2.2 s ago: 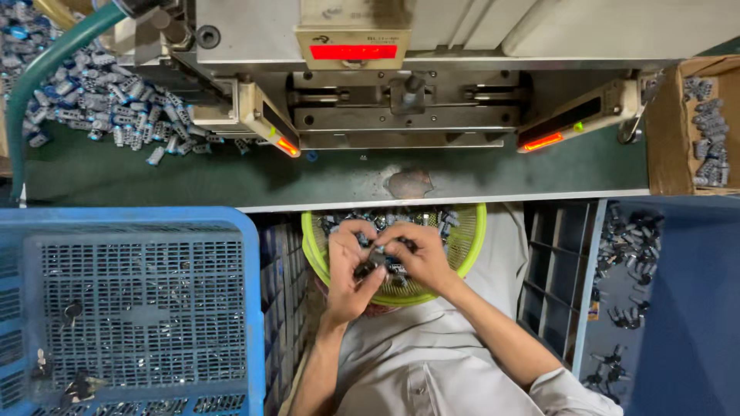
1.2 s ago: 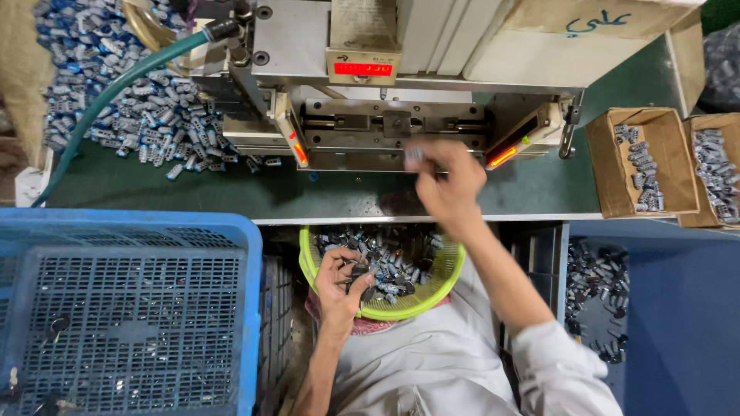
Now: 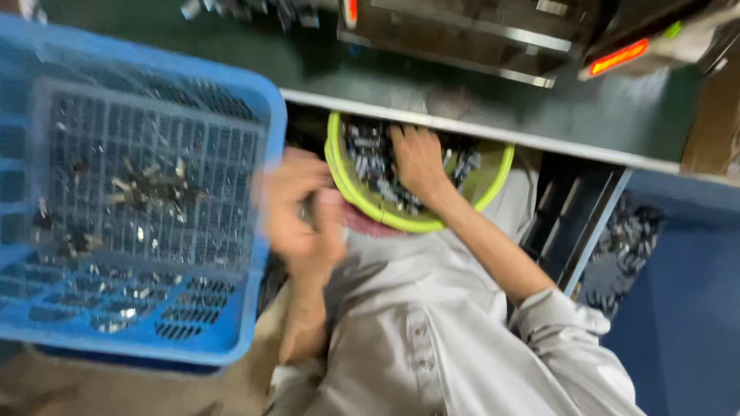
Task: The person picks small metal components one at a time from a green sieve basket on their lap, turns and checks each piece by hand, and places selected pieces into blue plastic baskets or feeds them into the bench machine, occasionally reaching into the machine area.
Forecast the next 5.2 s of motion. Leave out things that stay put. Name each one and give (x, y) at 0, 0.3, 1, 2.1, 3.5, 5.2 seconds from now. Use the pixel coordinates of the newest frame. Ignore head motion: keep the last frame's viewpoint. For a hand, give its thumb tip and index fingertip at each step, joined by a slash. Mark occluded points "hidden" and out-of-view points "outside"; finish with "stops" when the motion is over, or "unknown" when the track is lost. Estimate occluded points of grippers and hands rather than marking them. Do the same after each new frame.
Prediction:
left hand: (333, 187)/(323, 178) (395, 173)/(392, 153) (395, 186)/(405, 183) (415, 182)/(406, 169) (415, 179)/(405, 171) (388, 174)/(398, 191)
right hand: (390, 154)/(389, 129) (405, 171)/(405, 159) (436, 166)/(454, 162) (431, 177)/(429, 168) unknown

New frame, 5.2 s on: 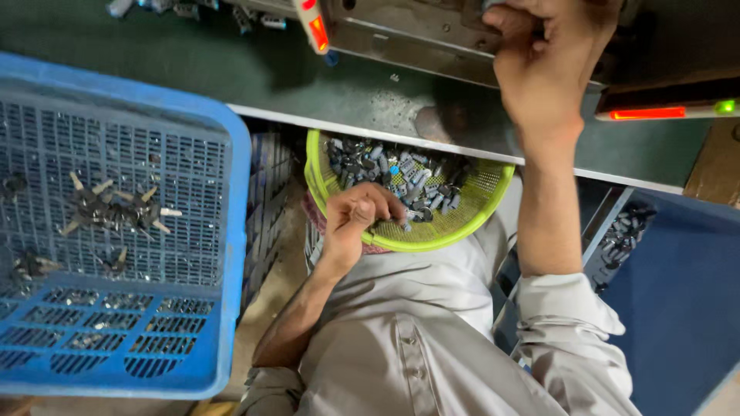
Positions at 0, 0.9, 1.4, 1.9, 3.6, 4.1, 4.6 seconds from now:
left hand: (372, 201)/(383, 216) (387, 206)/(392, 203) (329, 206)/(347, 206) (388, 204)/(385, 198) (397, 238)/(405, 227) (412, 227)/(419, 208) (423, 233)/(410, 220)
right hand: (520, 23)/(505, 9) (402, 204)/(417, 188) unknown

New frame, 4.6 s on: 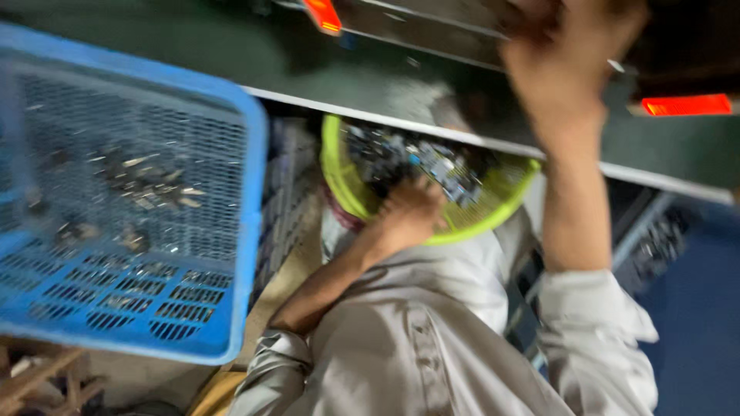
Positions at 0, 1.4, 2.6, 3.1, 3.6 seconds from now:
grey lock cylinder: hidden hidden (436, 194) (465, 179) outside
bunch of black-headed keys: hidden hidden (395, 200) (421, 191) hidden
left hand: (441, 225)/(429, 211) (417, 194)/(424, 190) (419, 199)/(415, 195) (441, 193)/(438, 179) (409, 193)/(422, 187)
right hand: (541, 24)/outside (450, 182)/(469, 173) (433, 190)/(431, 181) (463, 178)/(492, 168) (581, 9)/(579, 10)

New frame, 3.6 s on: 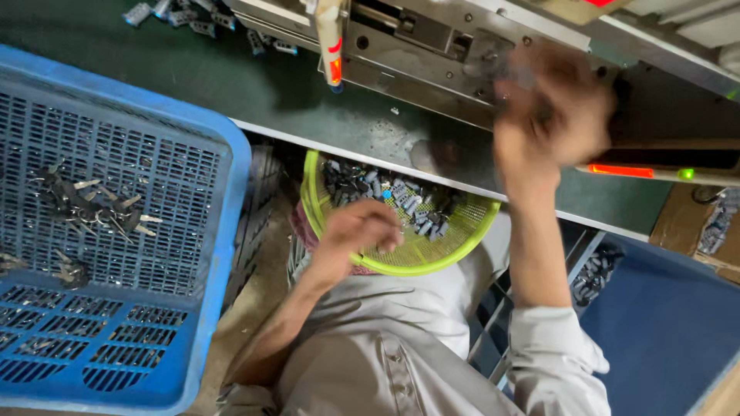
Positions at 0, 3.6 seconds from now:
left hand: (383, 228)/(393, 222) outside
right hand: (529, 85)/(529, 87) (420, 222)/(422, 215)

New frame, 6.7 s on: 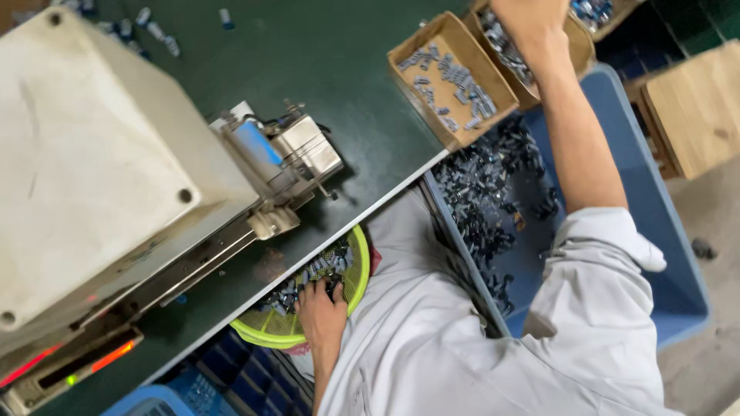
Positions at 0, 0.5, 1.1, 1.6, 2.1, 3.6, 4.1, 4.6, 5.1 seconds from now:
grey lock cylinder: hidden hidden hidden hidden hidden hidden (319, 276) (320, 247) (220, 200)
left hand: (340, 282)/(326, 276) (341, 283)/(325, 279) (318, 292)/(312, 291) (305, 325)/(293, 321) (306, 315)/(291, 311) (322, 280)/(318, 279) (312, 305)/(290, 303) (297, 324)/(281, 326) (292, 331)/(300, 328)

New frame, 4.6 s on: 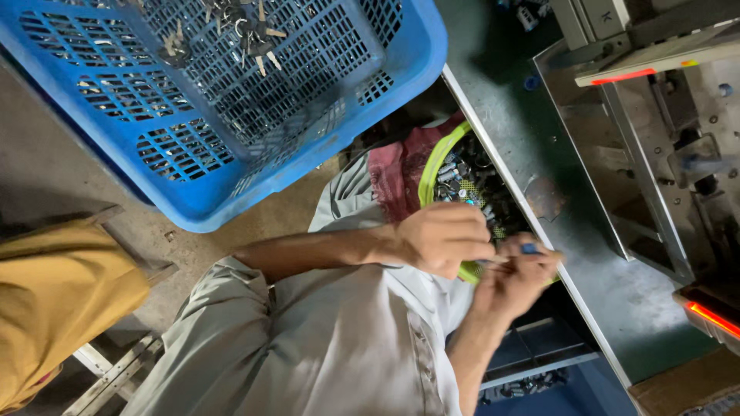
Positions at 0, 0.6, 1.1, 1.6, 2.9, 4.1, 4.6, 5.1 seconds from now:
grey lock cylinder: (528, 248) (686, 181) hidden hidden hidden hidden hidden hidden
bunch of black-headed keys: hidden hidden (461, 227) (469, 240) hidden hidden hidden hidden
bunch of black-headed keys: hidden hidden hidden hidden hidden (456, 232) (437, 227) hidden
left hand: (473, 247)/(491, 244) (455, 231)/(452, 236) (472, 238)/(474, 234) (469, 240)/(476, 235) (436, 188)/(446, 180) (459, 243)/(468, 234) (452, 211)/(431, 221) (444, 208)/(434, 217)
right hand: (535, 243)/(548, 255) (691, 192)/(721, 195) (489, 243)/(492, 230) (485, 251)/(506, 253) (605, 214)/(604, 200) (452, 250)/(476, 247) (600, 229)/(611, 229) (591, 231)/(588, 217)

